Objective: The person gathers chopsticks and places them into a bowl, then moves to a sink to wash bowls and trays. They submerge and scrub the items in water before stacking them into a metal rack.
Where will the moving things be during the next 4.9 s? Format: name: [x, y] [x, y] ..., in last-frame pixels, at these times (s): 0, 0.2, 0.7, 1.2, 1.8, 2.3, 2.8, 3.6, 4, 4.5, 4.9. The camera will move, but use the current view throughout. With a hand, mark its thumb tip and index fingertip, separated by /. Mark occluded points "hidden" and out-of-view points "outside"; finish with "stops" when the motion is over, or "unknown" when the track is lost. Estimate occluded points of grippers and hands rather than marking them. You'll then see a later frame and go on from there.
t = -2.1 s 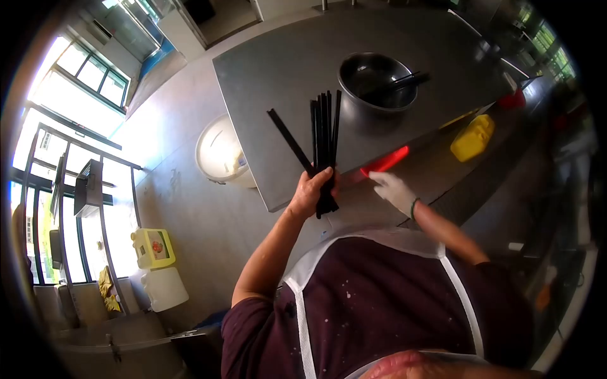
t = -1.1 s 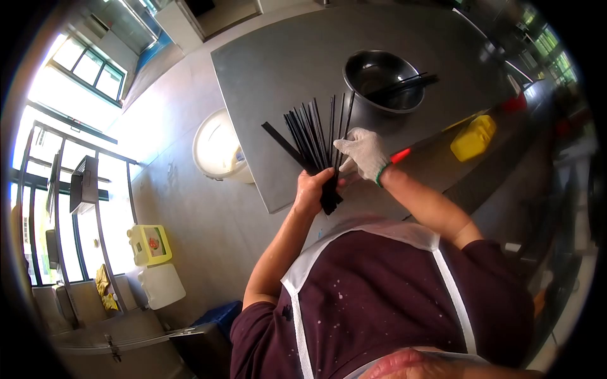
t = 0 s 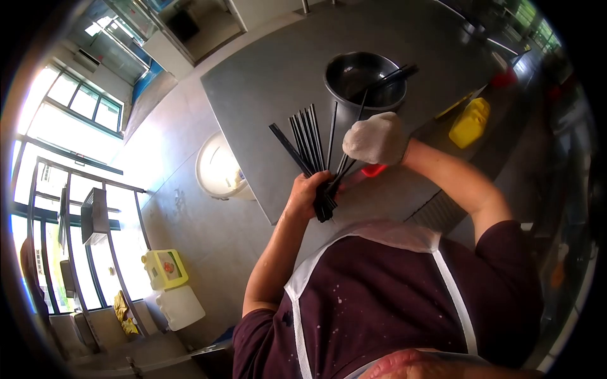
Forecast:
bundle of black chopsticks: [311, 159] [303, 157] [319, 151] [313, 148] [297, 138] [311, 146] [317, 146] [332, 151] [336, 150] [346, 159] [349, 163]
small bunch of black chopsticks: [358, 147] [366, 131] [350, 121] [371, 129] [334, 94] [338, 119] [371, 101] [384, 114] [408, 113] [376, 115] [384, 114]
left hand: [326, 171]/[333, 174] [320, 167]/[325, 170] [336, 165]/[341, 166] [327, 160]/[333, 165] [306, 141]/[313, 143] [323, 158]/[329, 163] [328, 155]/[336, 155] [343, 159]/[346, 163] [340, 156]/[349, 163] [343, 168]/[354, 175] [349, 172]/[357, 178]
right hand: [359, 145]/[365, 148] [371, 123]/[373, 123] [338, 131]/[341, 137] [371, 110]/[366, 116] [325, 86]/[324, 93] [329, 124]/[337, 132] [360, 101]/[361, 113] [365, 121]/[365, 124] [387, 109]/[387, 113] [351, 129]/[357, 133] [361, 127]/[367, 133]

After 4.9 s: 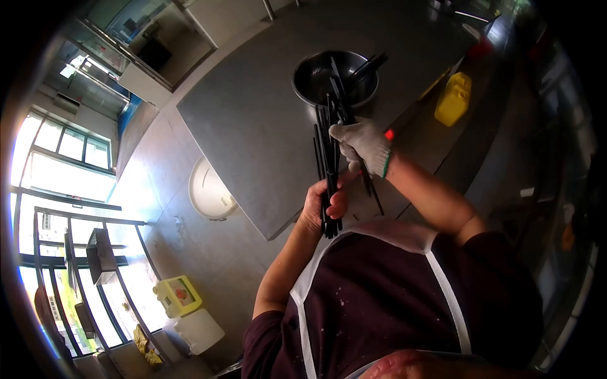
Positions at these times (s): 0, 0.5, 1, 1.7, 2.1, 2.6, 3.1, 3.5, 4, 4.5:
bundle of black chopsticks: [327, 171] [329, 172] [321, 161] [320, 161] [296, 170] [285, 188] [297, 180] [310, 175] [319, 177] [321, 186]
small bunch of black chopsticks: [347, 118] [354, 115] [360, 106] [394, 98] [400, 64] [368, 66] [353, 66] [353, 73] stops
small bunch of black chopsticks: hidden hidden hidden hidden hidden hidden hidden hidden [323, 135] [364, 77]
left hand: [329, 180]/[338, 184] [327, 182]/[340, 184] [336, 171]/[339, 178] [328, 171]/[337, 178] [302, 177]/[313, 180] [295, 198]/[304, 200] [306, 188]/[316, 184] [319, 183]/[326, 187] [322, 184]/[334, 191] [327, 199]/[334, 210]
right hand: [331, 133]/[339, 138] [337, 123]/[343, 126] [342, 121]/[349, 121] [395, 66]/[386, 77] [403, 31]/[396, 42] [363, 76]/[363, 77] [334, 82]/[332, 80] [314, 140]/[307, 142] [318, 138]/[318, 139] [360, 58]/[365, 66]

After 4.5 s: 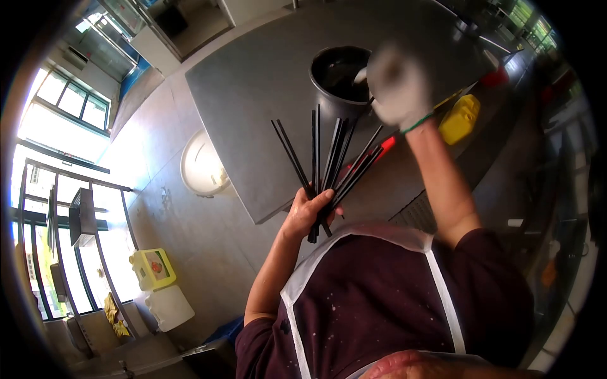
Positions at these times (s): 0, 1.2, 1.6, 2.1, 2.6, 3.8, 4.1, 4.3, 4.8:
bundle of black chopsticks: [326, 174] [339, 190] [349, 187] [346, 174] [318, 160] [321, 154] [324, 157] [294, 159] [298, 163]
small bunch of black chopsticks: [391, 76] [406, 111] [379, 110] [348, 110] [404, 103] [356, 144] [373, 133] [390, 130] [381, 61]
left hand: [331, 189]/[335, 201] [345, 206]/[342, 215] [348, 203]/[349, 210] [338, 189]/[345, 198] [320, 169]/[322, 173] [332, 173]/[336, 177] [328, 171]/[335, 174] [297, 164]/[309, 167] [300, 170]/[304, 175]
right hand: [390, 56]/[394, 65] [406, 86]/[400, 99] [364, 115]/[358, 130] [331, 110]/[328, 121] [425, 71]/[428, 77] [334, 180]/[335, 167] [345, 180]/[345, 170] [374, 143]/[367, 141] [369, 71]/[366, 71]

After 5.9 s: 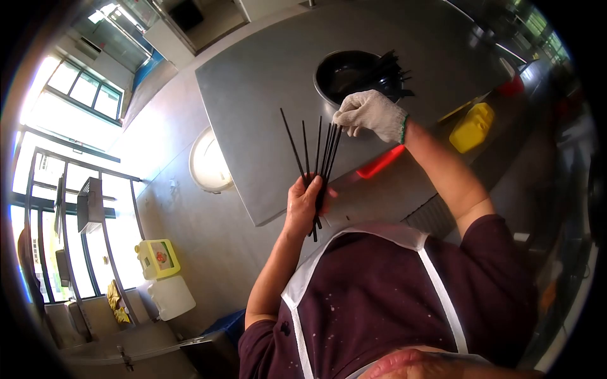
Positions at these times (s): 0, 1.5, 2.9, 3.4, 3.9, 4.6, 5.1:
bundle of black chopsticks: [321, 172] [308, 98] [356, 75] [368, 72] stops
left hand: [318, 177]/[323, 181] [330, 118]/[335, 128] [349, 75]/[348, 75] [365, 73]/[362, 73] [449, 170]/[457, 181] [346, 77]/[347, 76] [340, 65]/[340, 65]
right hand: [337, 119]/[340, 121] [358, 136]/[330, 135] [438, 253]/[436, 256] [425, 266]/[422, 269] [417, 265]/[413, 264] [425, 292]/[422, 288] [417, 312]/[413, 308]

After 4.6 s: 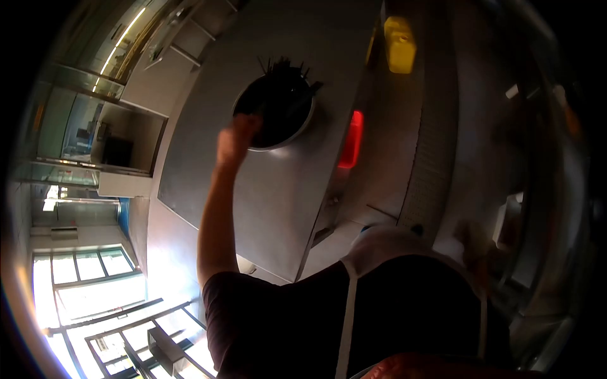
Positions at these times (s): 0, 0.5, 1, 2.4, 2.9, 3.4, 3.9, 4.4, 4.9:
single black chopstick: [383, 212] [383, 212] [383, 212] [399, 193] hidden hidden hidden hidden hidden
left hand: [253, 123]/[253, 121] [245, 111]/[245, 111] [311, 106]/[305, 94] [371, 250]/[370, 245] [371, 241]/[370, 238] [445, 253]/[441, 251] [538, 295]/[539, 296] [530, 313]/[531, 315] [536, 313]/[542, 310]
right hand: [469, 224]/[464, 221] [474, 245]/[470, 243] [487, 239]/[483, 237] [403, 204]/[402, 205] [538, 287]/[536, 284] [505, 342]/[503, 344] [510, 339]/[509, 341] [510, 320]/[508, 320] [509, 335]/[509, 334]

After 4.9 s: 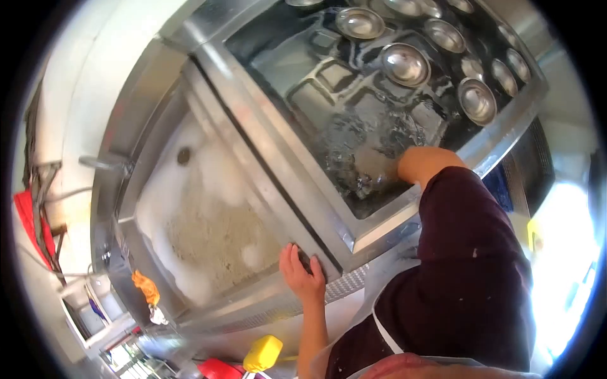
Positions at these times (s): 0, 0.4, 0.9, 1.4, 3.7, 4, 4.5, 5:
single black chopstick: hidden hidden [393, 162] [296, 226] hidden hidden hidden hidden
small steel bowl: [476, 100] [476, 100] [476, 100] [476, 100] [476, 100] [476, 100] [512, 70] [453, 59]
left hand: [312, 258]/[294, 247] [314, 256]/[296, 246] [332, 217]/[314, 197] [305, 261]/[314, 256] outside [302, 338]/[291, 331] [489, 65]/[489, 40] [436, 52]/[430, 48]
right hand: [363, 176]/[363, 170] [363, 147]/[357, 144] [363, 109]/[368, 121] [354, 133]/[357, 131] [494, 197]/[487, 202] [528, 193]/[523, 196] [519, 85]/[521, 61] [485, 57]/[488, 64]

